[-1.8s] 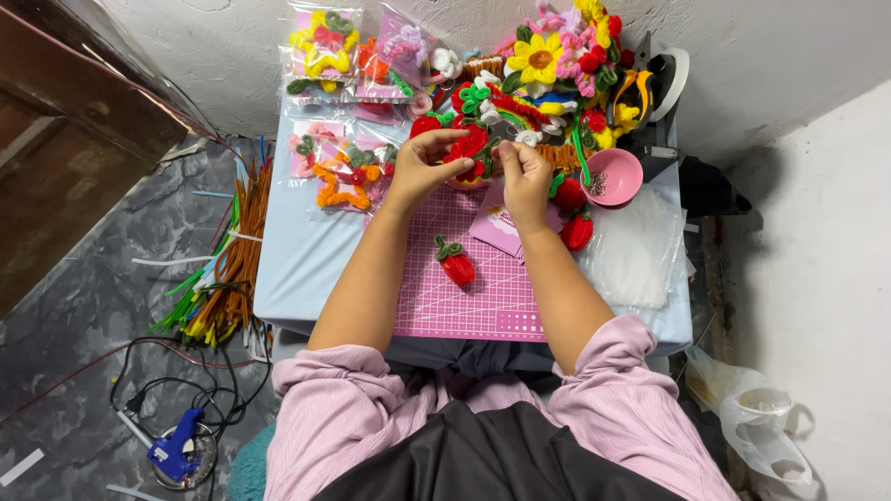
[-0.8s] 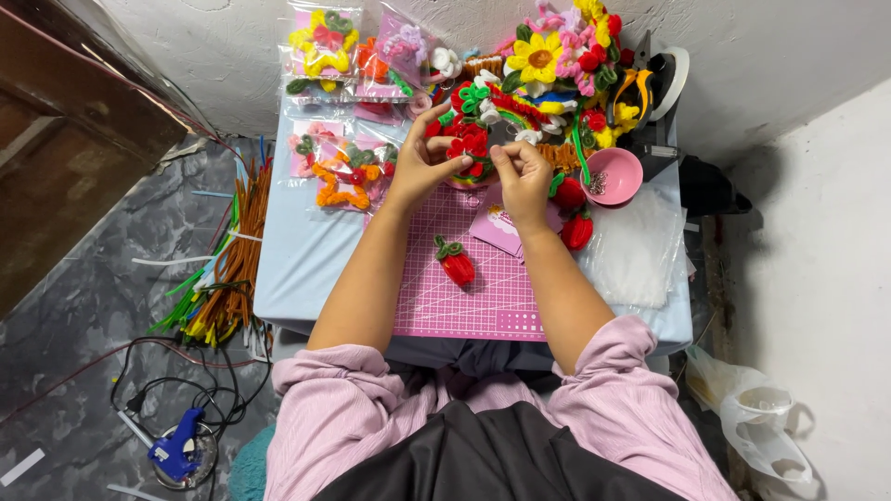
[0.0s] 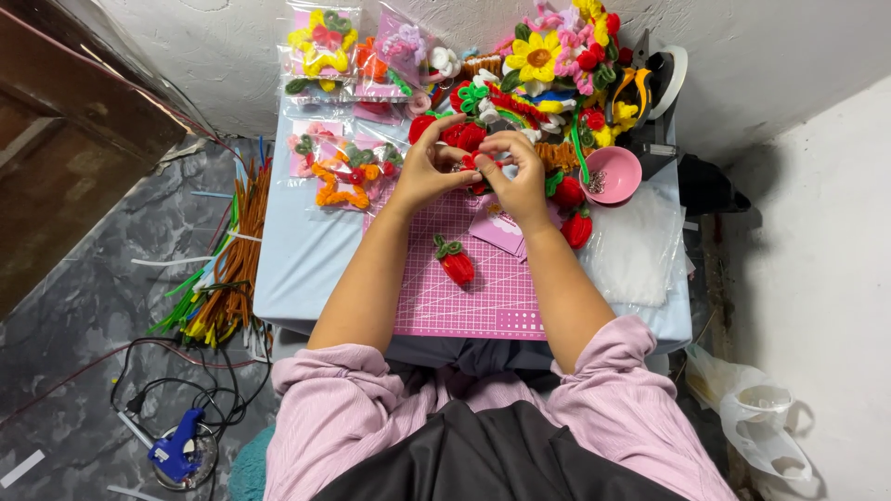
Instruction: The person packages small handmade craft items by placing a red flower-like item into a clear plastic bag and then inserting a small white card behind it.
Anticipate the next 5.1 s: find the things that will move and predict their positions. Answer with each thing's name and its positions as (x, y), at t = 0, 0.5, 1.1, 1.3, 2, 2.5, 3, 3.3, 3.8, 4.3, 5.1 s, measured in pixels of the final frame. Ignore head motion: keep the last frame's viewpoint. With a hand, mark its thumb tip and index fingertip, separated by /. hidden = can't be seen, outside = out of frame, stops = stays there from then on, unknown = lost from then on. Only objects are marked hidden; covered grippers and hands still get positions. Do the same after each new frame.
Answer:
red pipe-cleaner flower with green stem: (475, 164) (476, 167) (470, 154) (471, 155) (470, 157) (468, 160) (468, 162) (469, 165) (468, 140) (478, 160) (471, 148)
left hand: (484, 179)/(467, 115) (484, 183)/(472, 121) (476, 169)/(458, 114) (477, 170)/(461, 117) (476, 168)/(471, 150) (475, 169)/(472, 154) (477, 172)/(480, 157) (474, 169)/(475, 153) (466, 146)/(463, 132) (480, 168)/(475, 152) (472, 157)/(462, 147)
right hand: (472, 155)/(480, 149) (473, 155)/(483, 161) (475, 160)/(479, 158) (476, 160)/(483, 164) (480, 162)/(480, 165) (481, 167)/(480, 169) (479, 168)/(484, 168) (509, 155)/(505, 158) (515, 135)/(530, 119) (499, 143)/(492, 154) (510, 139)/(507, 152)

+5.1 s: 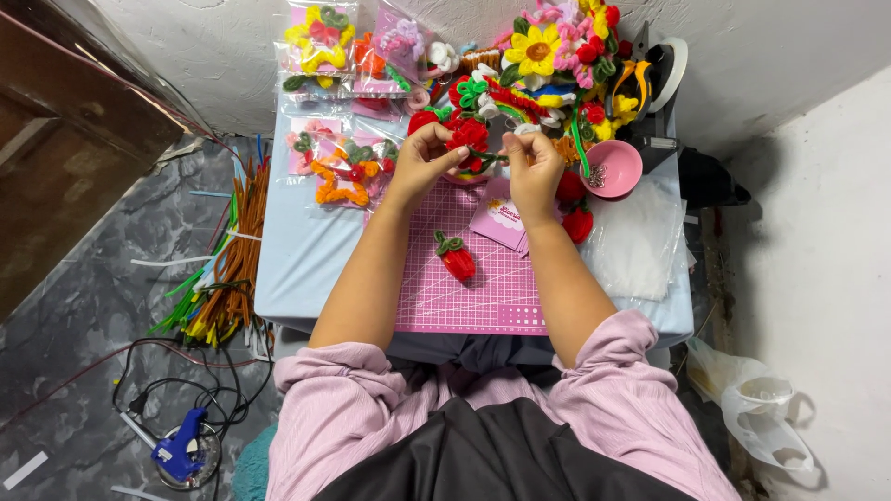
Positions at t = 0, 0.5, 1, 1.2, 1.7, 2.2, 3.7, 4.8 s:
left hand: (469, 151)/(460, 141) (466, 143)/(460, 124) (472, 153)/(459, 121) (473, 151)/(458, 121) (445, 121)/(459, 112) (457, 137)/(445, 109) (470, 145)/(460, 131) (480, 154)/(468, 132)
right hand: (508, 132)/(505, 145) (483, 147)/(483, 151) (503, 133)/(500, 136) (482, 146)/(482, 151) (487, 147)/(480, 141) (490, 144)/(490, 142) (475, 142)/(478, 149) (497, 134)/(493, 148)

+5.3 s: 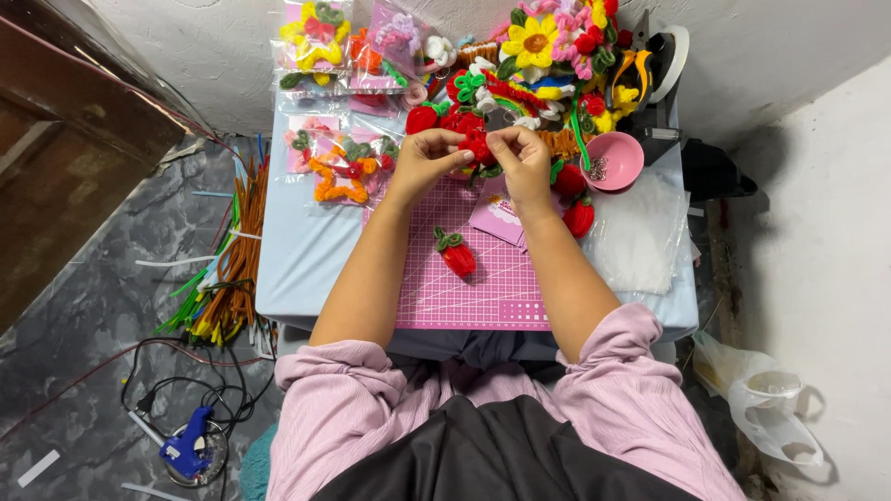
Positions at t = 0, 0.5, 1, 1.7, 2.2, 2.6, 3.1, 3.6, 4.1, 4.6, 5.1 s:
left hand: (476, 156)/(468, 136) (477, 160)/(472, 141) (464, 153)/(462, 139) (461, 147)/(457, 131) (464, 143)/(457, 127) (464, 140)/(458, 126) (464, 137)/(459, 122) (466, 141)/(458, 123) (470, 145)/(463, 129) (446, 120)/(453, 117) (475, 145)/(466, 126)
right hand: (487, 132)/(488, 134) (484, 127)/(482, 137) (486, 132)/(488, 154) (471, 155)/(469, 147) (485, 143)/(484, 140) (494, 128)/(486, 127) (476, 141)/(478, 143) (480, 136)/(476, 136) (506, 119)/(500, 132) (480, 142)/(487, 135) (528, 127)/(522, 113)

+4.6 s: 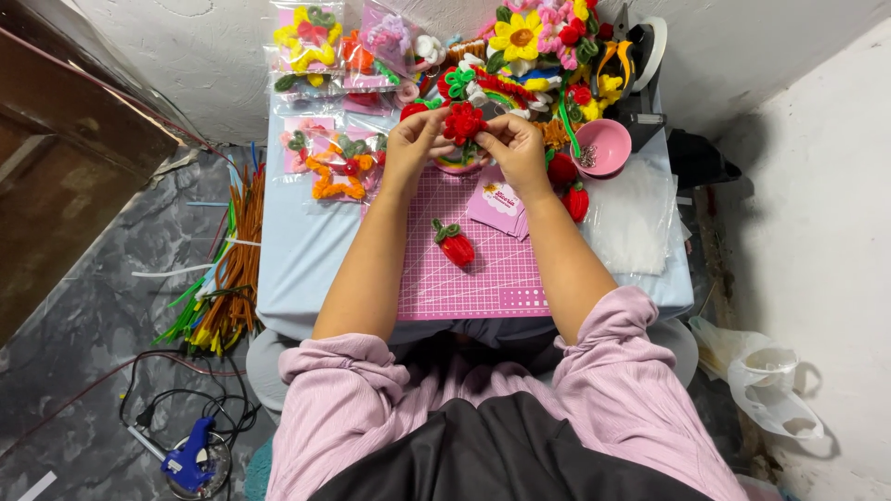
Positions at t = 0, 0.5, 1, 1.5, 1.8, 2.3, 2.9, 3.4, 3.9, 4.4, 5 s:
red pipe-cleaner flower with green stem: (465, 125) (459, 127) (454, 129) (455, 128) (456, 127) (448, 122) (453, 126) (468, 144) (550, 95) (519, 111) (497, 123)
clear plastic bag: hidden hidden hidden (625, 218) (691, 161) (515, 91) (479, 126) (463, 143) stops
left hand: (439, 113)/(445, 110) (468, 137)/(458, 119) (455, 138)/(445, 116) (459, 139)/(447, 112) (460, 137)/(449, 112) (441, 129)/(435, 116) (450, 136)/(445, 117) (473, 162)/(468, 133) (465, 146)/(455, 108) (470, 153)/(461, 116) (474, 152)/(468, 121)
right hand: (473, 133)/(480, 127) (519, 114)/(513, 100) (654, 107)/(658, 100) (635, 208)/(670, 187) (688, 186)/(699, 184) (525, 97)/(545, 63) (483, 135)/(499, 100) (464, 145)/(469, 124) (570, 94)/(571, 88) (539, 102)/(538, 95) (508, 109)/(508, 108)

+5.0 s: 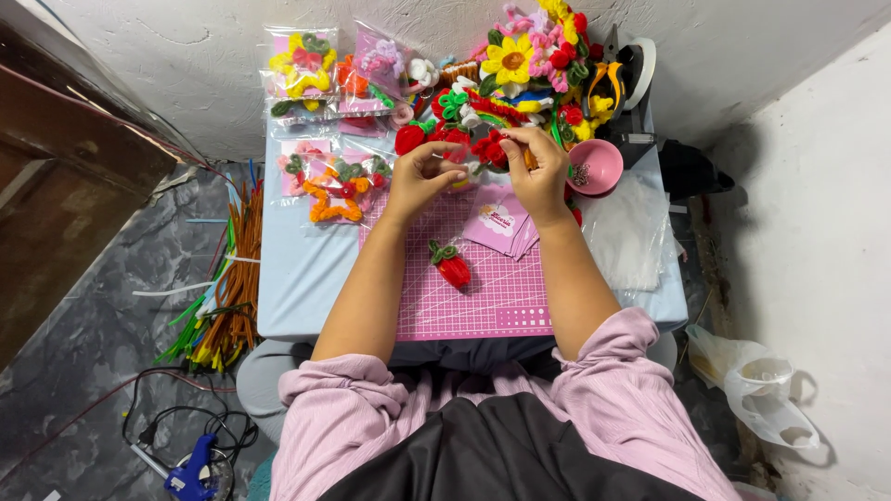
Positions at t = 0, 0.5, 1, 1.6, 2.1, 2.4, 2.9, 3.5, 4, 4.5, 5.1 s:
red pipe-cleaner flower with green stem: (491, 149) (472, 169) (470, 151) (461, 151) (418, 119) (420, 122) (422, 122) (427, 122) (445, 134) (463, 154) (463, 158)
red pipe-cleaner tulip bud with green leaves: (451, 267) (451, 267) (451, 267) (451, 267) (451, 267) (446, 265) (635, 44) (594, 38) stops
clear plastic bag: (459, 167) (456, 168) (465, 148) (467, 153) (434, 120) (437, 122) (440, 121) (446, 122) (459, 130) (472, 149) (476, 158)
left hand: (469, 175)/(463, 144) (468, 171)/(458, 140) (448, 158)/(437, 127) (449, 157)/(434, 130) (404, 133)/(384, 120) (407, 135)/(387, 120) (411, 135)/(395, 121) (417, 135)/(401, 121) (430, 142)/(414, 123) (454, 161)/(441, 132) (458, 171)/(452, 147)
right hand: (502, 135)/(502, 134) (476, 159)/(477, 158) (487, 142)/(488, 147) (473, 152)/(478, 148) (444, 246)/(441, 218) (440, 288)/(439, 246) (622, 42)/(647, 20) (598, 49)/(589, 41) (500, 133)/(496, 123) (472, 171)/(478, 156) (474, 160)/(483, 158)

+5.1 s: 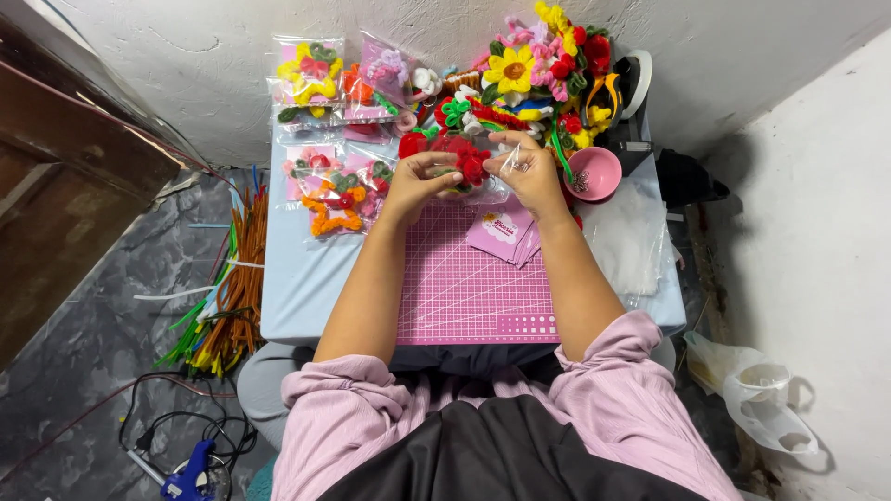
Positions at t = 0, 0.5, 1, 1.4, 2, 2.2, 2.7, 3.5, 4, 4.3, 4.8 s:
red pipe-cleaner flower with green stem: (466, 164) (436, 134) (429, 129) (430, 128) (438, 134) (440, 136) (442, 138) (467, 157) stops
clear plastic bag: (479, 164) (458, 136) (452, 132) (452, 131) (455, 134) (456, 135) (455, 135) (474, 156) stops
pink card with white logo: (500, 228) (500, 228) (500, 228) (501, 214) (553, 116) (546, 121) (525, 129) (478, 149) (470, 152) (457, 159) (458, 156)
left hand: (461, 177)/(455, 153) (428, 147)/(413, 126) (421, 141)/(404, 122) (420, 143)/(404, 124) (426, 145)/(414, 125) (429, 147)/(416, 127) (430, 146)/(414, 125) (453, 163)/(442, 140) (452, 162)/(442, 140) (456, 165)/(444, 142) (461, 165)/(450, 151)
right hand: (477, 166)/(485, 164) (499, 211)/(507, 171) (499, 238)/(497, 187) (492, 223)/(494, 212) (564, 128)/(578, 120) (556, 129)/(574, 118) (536, 135)/(544, 136) (493, 158)/(506, 163) (493, 159)/(504, 148) (479, 167)/(488, 156) (486, 164)/(491, 154)

